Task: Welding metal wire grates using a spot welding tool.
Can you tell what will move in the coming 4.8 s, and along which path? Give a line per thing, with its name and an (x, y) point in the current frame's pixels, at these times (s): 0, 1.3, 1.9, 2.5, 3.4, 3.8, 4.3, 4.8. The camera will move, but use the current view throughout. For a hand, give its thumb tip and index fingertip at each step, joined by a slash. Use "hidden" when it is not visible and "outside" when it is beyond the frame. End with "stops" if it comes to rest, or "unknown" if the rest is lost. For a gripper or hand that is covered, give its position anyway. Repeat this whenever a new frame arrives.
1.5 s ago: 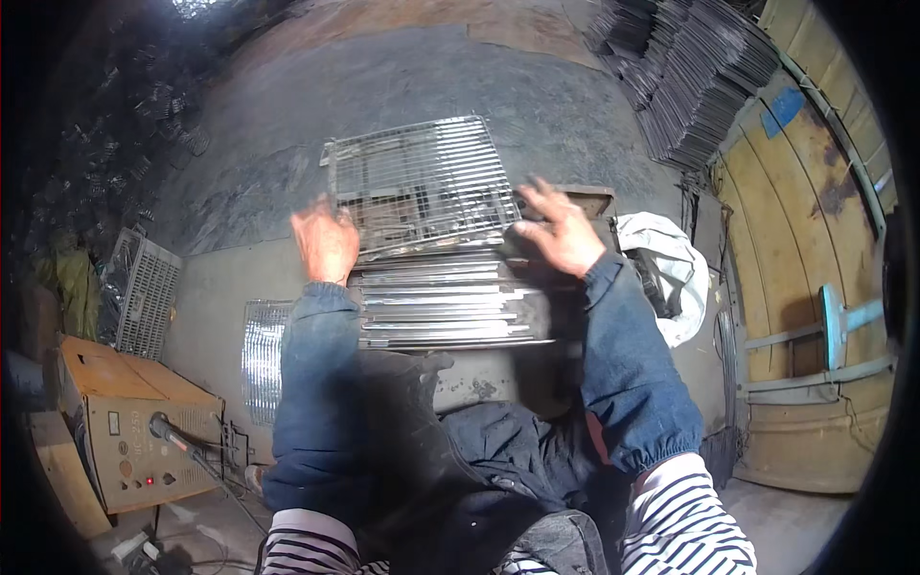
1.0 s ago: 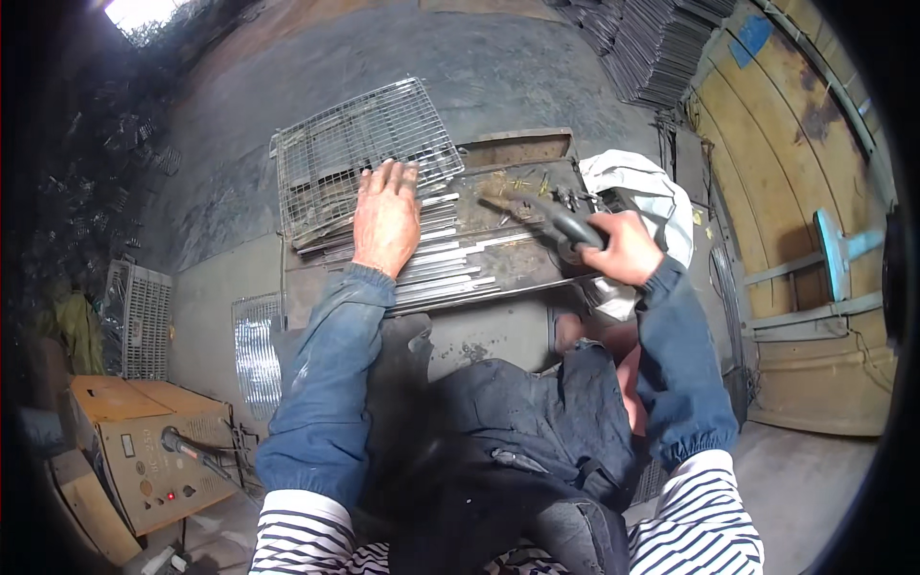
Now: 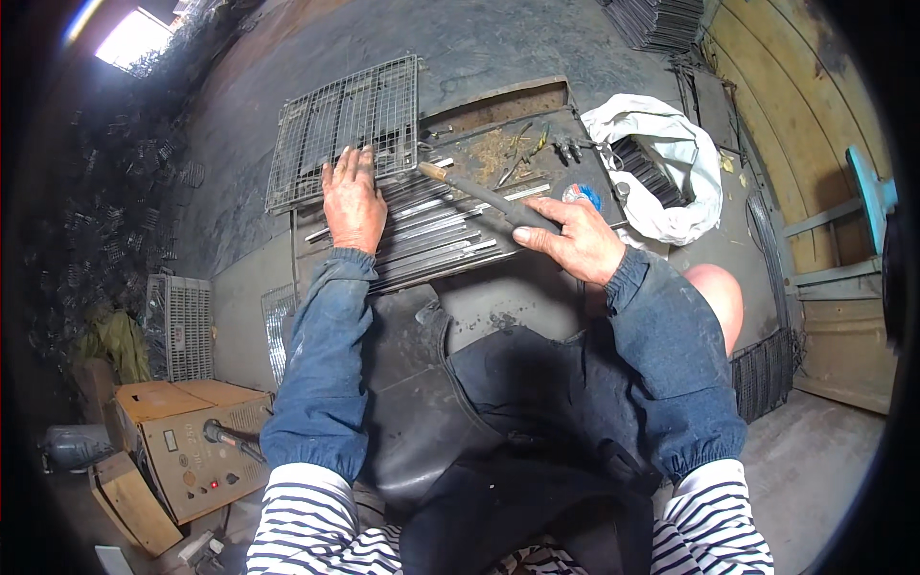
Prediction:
welding torch: (496, 206) (508, 190) (485, 184) (485, 181) (491, 180) (454, 201) (457, 210) (448, 206)
left hand: (372, 190)/(367, 146) (378, 175)/(379, 141) (384, 172)/(384, 138) (384, 172)/(383, 139) (392, 183)/(376, 141) (359, 195)/(353, 164) stops
right hand: (520, 235)/(519, 210) (534, 230)/(532, 192) (505, 222)/(508, 182) (502, 216)/(509, 180) (513, 214)/(515, 179) (476, 234)/(478, 195) (471, 240)/(469, 207) (471, 239)/(474, 201)

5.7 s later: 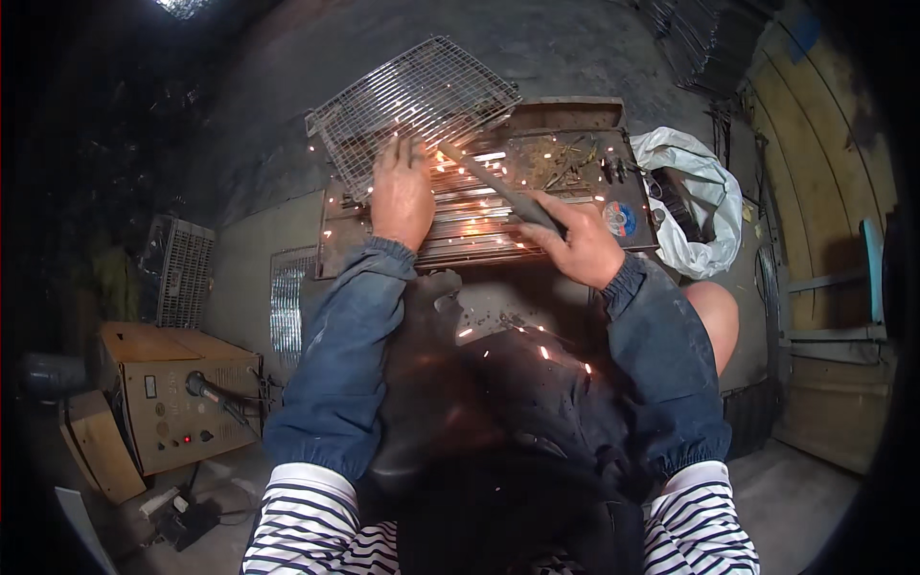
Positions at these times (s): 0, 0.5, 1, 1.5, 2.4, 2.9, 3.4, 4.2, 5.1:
wire mesh grate: (411, 112) (413, 112) (414, 112) (416, 112) (413, 108) (438, 102) stops
welding torch: (509, 194) (485, 211) (475, 215) (478, 216) (483, 211) (591, 163) (566, 166) (563, 169) (533, 168)
metal welding jig frame: (414, 125) (417, 125) (417, 125) (419, 125) (415, 121) (437, 116) (445, 109) stops
left hand: (420, 175)/(415, 143) (385, 189)/(385, 160) (387, 191)/(385, 159) (392, 192)/(391, 161) (400, 192)/(393, 161) (468, 176)/(444, 125) (479, 149)/(476, 113) (479, 150)/(480, 116) (431, 155)/(433, 125)
right hand: (529, 228)/(528, 197) (509, 250)/(508, 211) (497, 250)/(497, 212) (500, 249)/(499, 216) (513, 243)/(511, 207) (607, 217)/(615, 181) (580, 206)/(589, 177) (571, 199)/(579, 173) (545, 203)/(552, 175)

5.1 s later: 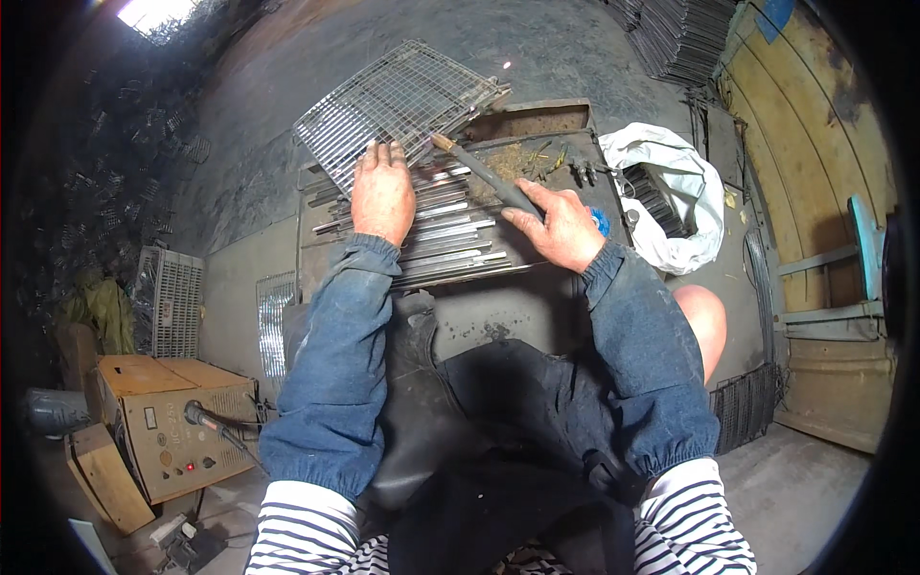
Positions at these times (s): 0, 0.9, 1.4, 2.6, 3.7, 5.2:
wire mesh grate: (398, 114) (397, 112) (396, 111) (378, 118) (376, 117) (428, 91)
welding torch: (494, 180) (465, 205) (467, 209) (531, 174) (539, 172) (560, 198)
metal welding jig frame: (402, 125) (402, 126) (401, 125) (381, 133) (381, 131) (361, 149)
left hand: (395, 176)/(395, 145) (366, 198)/(360, 170) (371, 203)/(366, 177) (424, 170)/(422, 138) (440, 157)/(441, 121) (349, 178)/(359, 177)
right hand: (509, 215)/(516, 185) (485, 241)/(487, 205) (483, 241)/(485, 205) (546, 211)/(555, 182) (559, 211)/(566, 184) (516, 112)/(561, 39)

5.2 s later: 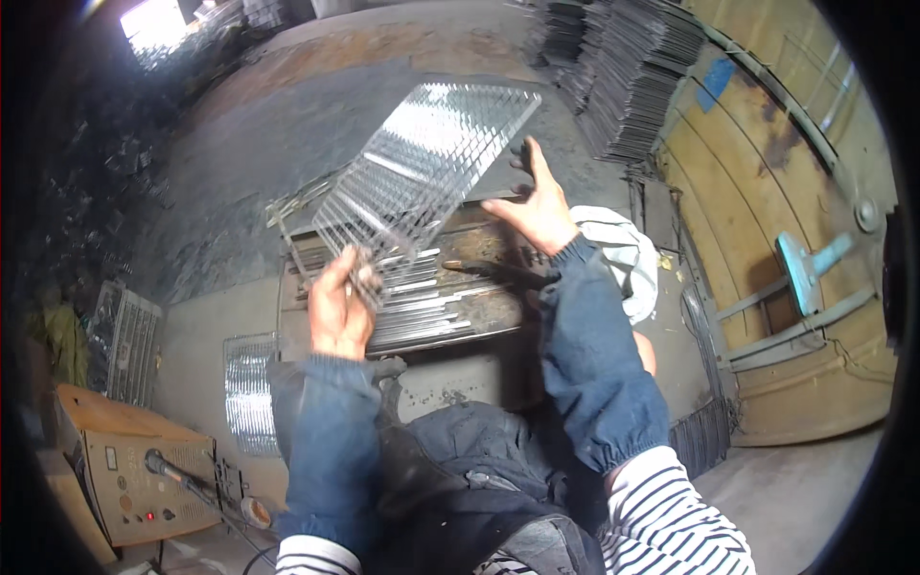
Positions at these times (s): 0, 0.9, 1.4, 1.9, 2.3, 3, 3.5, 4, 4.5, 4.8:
wire mesh grate: (417, 180) (538, 218) (640, 471) (640, 471) hidden hidden hidden hidden hidden hidden
metal welding jig frame: (342, 227) (342, 227) (352, 207) (350, 215) (384, 207) (375, 215) (374, 217) (370, 216) (368, 214) (371, 232)
thin metal strip: hidden hidden hidden hidden hidden hidden hidden (373, 302) (399, 297) (410, 291)
left hand: (347, 250)/(355, 250) (484, 358)/(513, 355) (418, 265)/(413, 244) (293, 247)/(254, 250) (315, 241)/(303, 248) (313, 250)/(303, 252) (309, 253)/(301, 253) (307, 253)/(295, 250) (309, 252)/(298, 253) (316, 258)/(304, 265)
right hand: (488, 204)/(528, 141) (493, 306)/(525, 252) (691, 341)/(716, 314) (683, 424)/(692, 404) (424, 299)/(409, 284) (416, 325)/(405, 298) (416, 322)/(413, 311) (427, 323)/(423, 316) (466, 321)/(453, 309) (459, 309)/(449, 291)

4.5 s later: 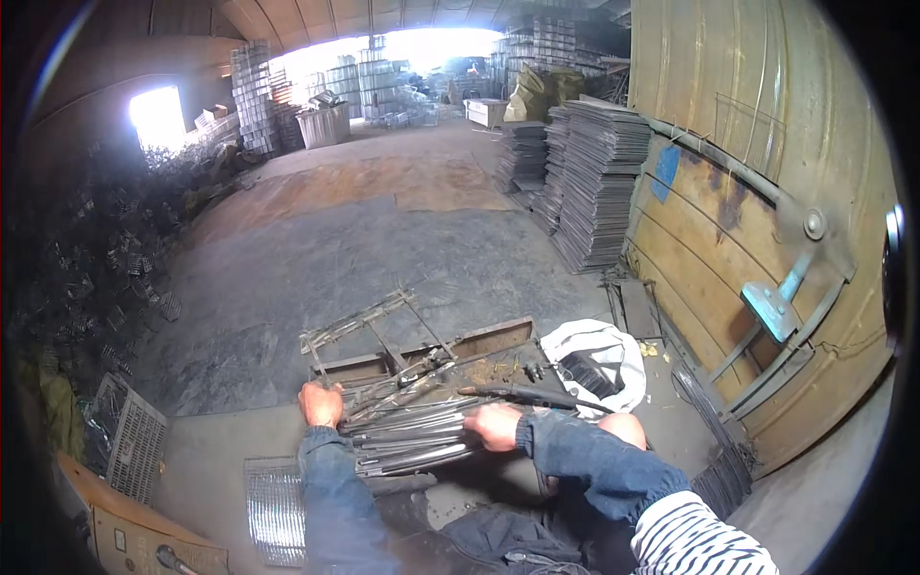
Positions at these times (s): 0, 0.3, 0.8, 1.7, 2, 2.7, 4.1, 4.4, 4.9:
thin metal strip: (431, 420) (449, 413) (429, 320) stops
thin metal strip: hidden hidden hidden (418, 422) (424, 428) (431, 424) (402, 327) (400, 342) (400, 342)
right hand: (484, 436)/(471, 428) (480, 425)/(469, 412) (459, 336)/(452, 328) (453, 435)/(449, 420) (468, 437)/(457, 432) (475, 416)/(464, 411) (416, 342)/(413, 331) (439, 418)/(420, 413) (442, 436)/(432, 432)

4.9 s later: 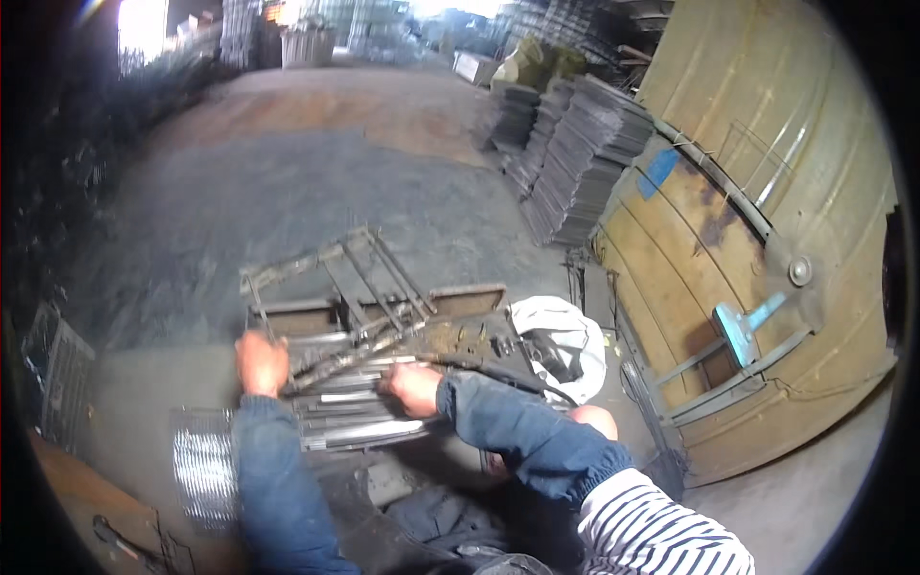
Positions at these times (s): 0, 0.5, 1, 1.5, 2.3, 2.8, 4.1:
metal welding jig frame: (336, 303) (347, 287) (336, 297) (326, 296) (353, 283) (349, 279) (319, 307)
wire mesh grate: (207, 467) (207, 467) (207, 467) (207, 467) (207, 467) (207, 467) (193, 492)
thin metal strip: (362, 391) (388, 203) (333, 285) (337, 286) (344, 288) (344, 288) hidden
thin metal strip: hidden hidden hidden hidden (380, 356) (305, 288) hidden
left hand: (282, 339)/(268, 341) (290, 323)/(277, 327) (289, 332)/(275, 335) (286, 331)/(270, 335) (292, 321)/(279, 326) (294, 322)/(283, 329) (263, 546)/(254, 540)
right hand: (398, 398)/(388, 391) (377, 197)/(366, 161) (334, 295)/(330, 283) (322, 295)/(324, 272) (433, 362)/(408, 353) (327, 314)/(326, 307) (443, 368)/(438, 346)

